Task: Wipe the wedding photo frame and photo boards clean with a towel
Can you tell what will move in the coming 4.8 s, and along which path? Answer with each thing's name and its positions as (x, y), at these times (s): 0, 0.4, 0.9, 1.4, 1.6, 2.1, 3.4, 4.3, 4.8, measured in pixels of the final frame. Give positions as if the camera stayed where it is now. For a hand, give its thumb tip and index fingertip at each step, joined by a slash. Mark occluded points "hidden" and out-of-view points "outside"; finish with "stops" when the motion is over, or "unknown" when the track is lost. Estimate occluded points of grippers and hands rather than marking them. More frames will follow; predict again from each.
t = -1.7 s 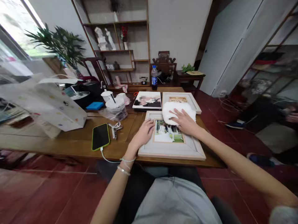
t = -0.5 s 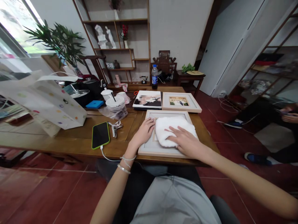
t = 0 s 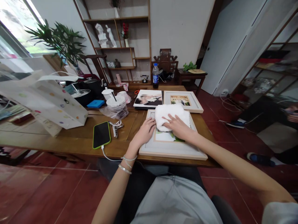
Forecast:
white towel: (171, 116) (175, 146) (178, 128) (172, 128) (173, 145) (162, 105) (178, 146) (203, 132) (171, 117)
left hand: (155, 126)/(159, 123) (155, 126)/(158, 124) (155, 126)/(159, 123) (153, 126)/(158, 123) (152, 126)/(157, 121) (153, 126)/(157, 122) (153, 126)/(157, 122) (154, 126)/(158, 122) (155, 124)/(157, 116)
right hand: (176, 127)/(163, 125) (185, 163)/(170, 162) (185, 139)/(169, 135) (171, 140)/(160, 136) (183, 159)/(166, 160) (167, 115)/(154, 111) (186, 164)/(170, 158) (209, 133)/(196, 125) (172, 128)/(160, 126)

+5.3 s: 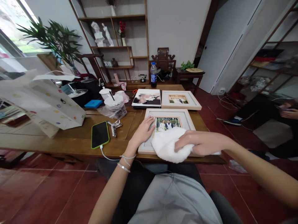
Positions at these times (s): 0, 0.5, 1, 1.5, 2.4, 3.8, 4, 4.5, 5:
white towel: (173, 144) (194, 100) (184, 132) (183, 119) (175, 142) (174, 129) (176, 111) (175, 131) (170, 145)
right hand: (191, 148)/(172, 154) (197, 111)/(185, 105) (188, 147)/(173, 142) (184, 130)/(173, 119) (191, 159)/(167, 150) (179, 142)/(166, 138) (180, 122)/(168, 119) (176, 141)/(165, 139) (177, 163)/(162, 156)

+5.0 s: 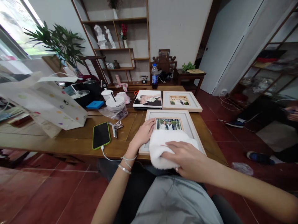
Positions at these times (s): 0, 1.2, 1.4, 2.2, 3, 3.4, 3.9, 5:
white towel: (170, 147) (170, 109) (169, 87) (188, 112) (178, 126) (187, 126) (170, 138) (184, 122)
right hand: (178, 165)/(162, 158) (184, 111)/(171, 108) (173, 103)/(161, 99) (195, 120)/(184, 120) (182, 136)/(171, 135) (187, 138)/(176, 134) (163, 152)/(157, 149) (189, 134)/(176, 132)

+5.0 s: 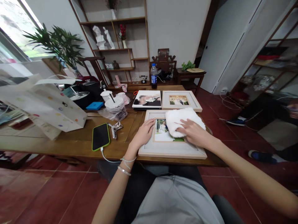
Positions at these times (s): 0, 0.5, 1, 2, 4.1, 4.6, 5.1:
white towel: (183, 122) (185, 138) (190, 130) (195, 136) stops
wooden frame with green garden wedding photo: (169, 130) (169, 130) (170, 124) (173, 96) (237, 112) (222, 104) (210, 98)
wooden frame with golden arch wedding photo: (179, 100) (179, 100) (179, 100) (179, 100) (182, 96) (176, 74) (167, 93)
left hand: (153, 127)/(157, 122) (149, 126)/(147, 117) (150, 126)/(151, 127) (145, 108)/(145, 111) (175, 98)/(170, 100) (159, 81)/(156, 79) (136, 101)/(135, 94)
right hand: (188, 134)/(176, 132) (202, 155)/(183, 153) (204, 147)/(192, 147) (218, 104)/(203, 112) (268, 132)/(262, 129) unknown

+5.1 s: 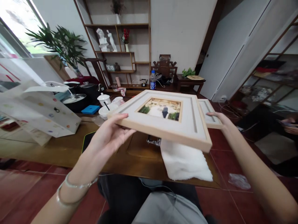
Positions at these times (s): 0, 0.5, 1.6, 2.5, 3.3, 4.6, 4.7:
white towel: (184, 161) (184, 161) (187, 148) (186, 153) (180, 131) (182, 130) (181, 134)
wooden frame with green garden wedding photo: (206, 113) hidden (176, 110) stops
wooden frame with golden arch wedding photo: (161, 109) (159, 145) (148, 145) (164, 148) stops
left hand: (127, 117)/(128, 108) (122, 159)/(125, 144) (120, 167)/(121, 156) (140, 161)/(139, 159) (143, 155)/(146, 141) (143, 147)/(149, 136) (143, 148)/(150, 137)

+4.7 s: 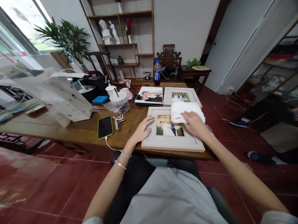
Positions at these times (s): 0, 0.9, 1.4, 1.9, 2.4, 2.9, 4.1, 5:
white towel: (186, 113) (187, 109) (183, 135) (185, 112) (185, 125) (181, 134) (184, 137) (182, 111)
right hand: (188, 123)/(180, 117) (188, 116)/(183, 110) (190, 147)/(175, 138) (192, 122)/(183, 113) (185, 136)/(178, 128) (181, 145)/(171, 146) (188, 155)/(176, 150) (181, 121)/(174, 118)

